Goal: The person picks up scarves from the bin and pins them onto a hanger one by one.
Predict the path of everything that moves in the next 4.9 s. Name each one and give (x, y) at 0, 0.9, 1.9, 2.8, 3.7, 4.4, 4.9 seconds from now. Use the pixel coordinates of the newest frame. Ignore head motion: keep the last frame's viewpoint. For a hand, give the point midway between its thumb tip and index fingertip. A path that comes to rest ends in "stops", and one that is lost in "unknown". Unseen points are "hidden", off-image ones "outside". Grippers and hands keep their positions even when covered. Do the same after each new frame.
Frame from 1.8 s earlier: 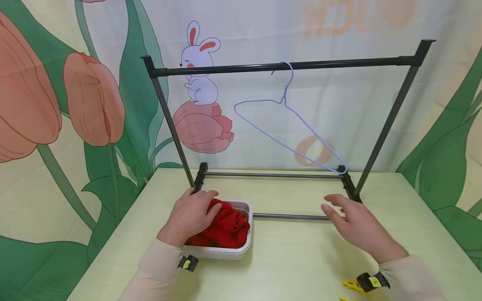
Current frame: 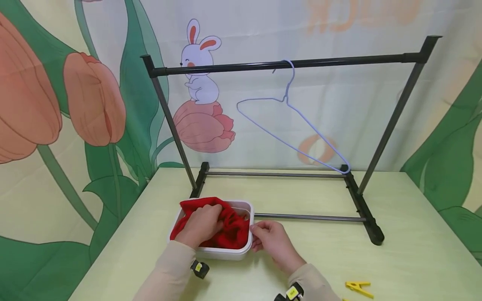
red fringed scarf: (222, 226) (212, 213) (207, 200) (210, 203) (210, 203) (210, 203) (210, 193)
light blue wire hanger: (292, 125) (292, 125) (292, 125) (291, 123) (307, 110) (306, 145) (291, 161)
left hand: (223, 215) (207, 189) (196, 167) (205, 173) (205, 175) (204, 173) (201, 161)
right hand: (249, 222) (249, 222) (254, 220) (326, 152) (341, 148) (346, 184) (331, 196)

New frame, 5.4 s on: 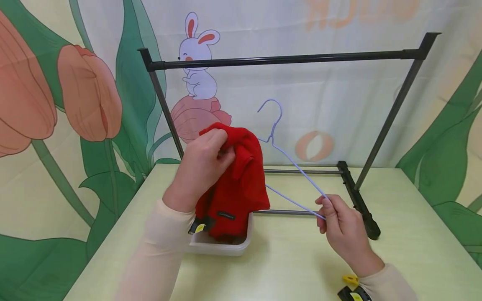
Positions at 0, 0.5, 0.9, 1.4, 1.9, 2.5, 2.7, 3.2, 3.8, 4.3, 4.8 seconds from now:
red fringed scarf: (233, 184) (255, 185) (253, 199) (246, 204) (247, 195) (253, 195) (252, 195) (250, 207) (255, 213) (251, 207) (252, 210)
light blue wire hanger: (271, 164) (271, 163) (266, 166) (269, 168) (268, 167) (262, 164) (262, 163) (262, 162) (266, 163) (271, 161) (272, 161)
left hand: (233, 150) (257, 157) (275, 168) (243, 174) (257, 213) (270, 172) (283, 180) (295, 207) (227, 175) (223, 148) (214, 149)
right hand: (313, 199) (310, 205) (309, 207) (312, 207) (313, 206) (305, 202) (304, 200) (309, 197) (314, 199) (322, 201) (323, 201)

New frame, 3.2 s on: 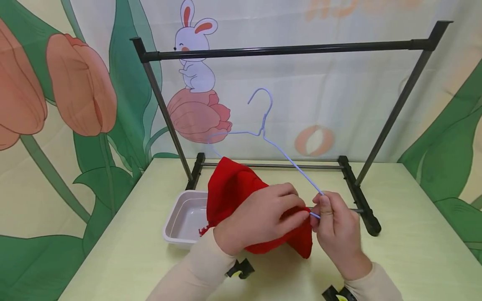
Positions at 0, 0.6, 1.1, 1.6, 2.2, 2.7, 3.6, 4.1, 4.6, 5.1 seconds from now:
red fringed scarf: (249, 205) (254, 210) (250, 204) (251, 207) (253, 204) (258, 201) (256, 218) (257, 220) (262, 226) (264, 224)
light blue wire hanger: (261, 159) (265, 161) (269, 159) (270, 159) (272, 157) (277, 154) (271, 158) (266, 162) (270, 162) (272, 161)
left hand: (295, 205) (225, 172) (221, 144) (212, 144) (253, 229) (253, 213) (294, 202) (303, 193) (279, 183) (216, 164)
right hand: (310, 195) (314, 197) (323, 199) (324, 199) (324, 197) (328, 193) (324, 195) (321, 197) (327, 196) (331, 195)

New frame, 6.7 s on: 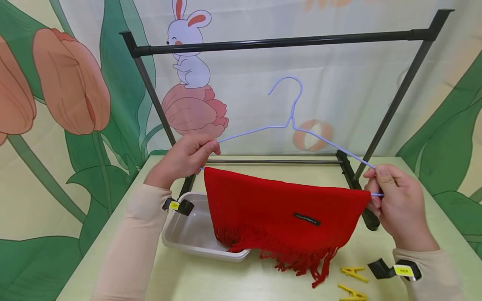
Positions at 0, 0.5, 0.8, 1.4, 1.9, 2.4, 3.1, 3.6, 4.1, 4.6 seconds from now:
yellow clothespin: (352, 293) (352, 293) (352, 293) (344, 283) (290, 224) (224, 182) (211, 178) stops
left hand: (220, 151) (219, 155) (219, 155) (220, 157) stops

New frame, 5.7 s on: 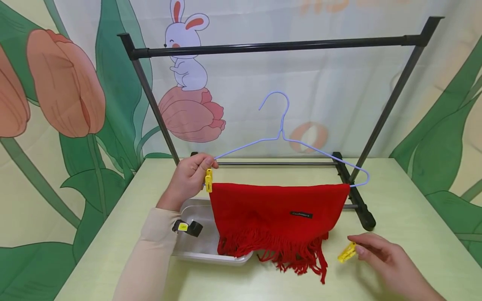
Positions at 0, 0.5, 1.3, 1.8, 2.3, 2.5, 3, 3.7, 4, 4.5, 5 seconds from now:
red fringed scarf: (276, 219) (276, 220) (276, 221) (276, 221) (275, 221) (275, 221) (275, 221) (277, 226) (277, 224) (285, 218) (290, 217)
light blue wire hanger: (281, 160) (281, 160) (283, 162) (283, 162) (283, 162) (283, 163) (283, 163) (289, 170) (289, 169) (298, 163) (305, 160)
yellow clothespin: (209, 180) (209, 180) (209, 181) (210, 180) (209, 181) (209, 182) (207, 182) (209, 180) (211, 173) (227, 159) (235, 157)
yellow clothespin: (347, 253) (351, 226) (359, 183) (354, 184) (349, 185) (347, 185) (350, 183) (356, 201) (355, 200) (364, 199) (373, 199)
left hand: (218, 163) (218, 163) (218, 164) (218, 164) (218, 165) (218, 166) (215, 165) (218, 165) (213, 157) (167, 131) (172, 135)
right hand: (341, 235) (350, 213) (357, 173) (348, 173) (343, 177) (342, 178) (354, 175) (347, 193) (346, 189) (354, 189) (364, 189)

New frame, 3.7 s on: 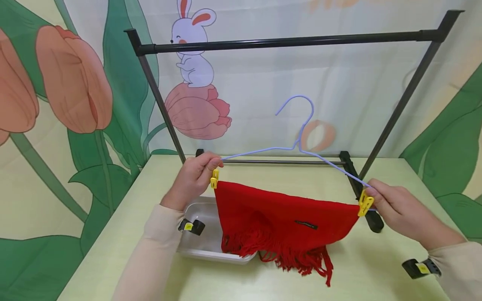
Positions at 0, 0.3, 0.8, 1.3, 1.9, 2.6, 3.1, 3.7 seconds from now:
red fringed scarf: (282, 226) (282, 224) (290, 217) (296, 217) (309, 205) (315, 166) (308, 152) (292, 167)
light blue wire hanger: (295, 169) (295, 168) (305, 163) (312, 160) (325, 145) (328, 100) (317, 86) (295, 107)
yellow clothespin: (215, 178) (216, 171) (233, 157) (240, 155) (250, 141) (258, 105) (256, 91) (241, 112)
yellow clothespin: (365, 202) (365, 201) (374, 201) (383, 201) (401, 188) (399, 143) (378, 124) (353, 144)
left hand: (224, 163) (219, 155) (173, 128) (178, 132) stops
right hand: (355, 194) (355, 189) (363, 190) (373, 190) (391, 174) (392, 134) (374, 117) (349, 136)

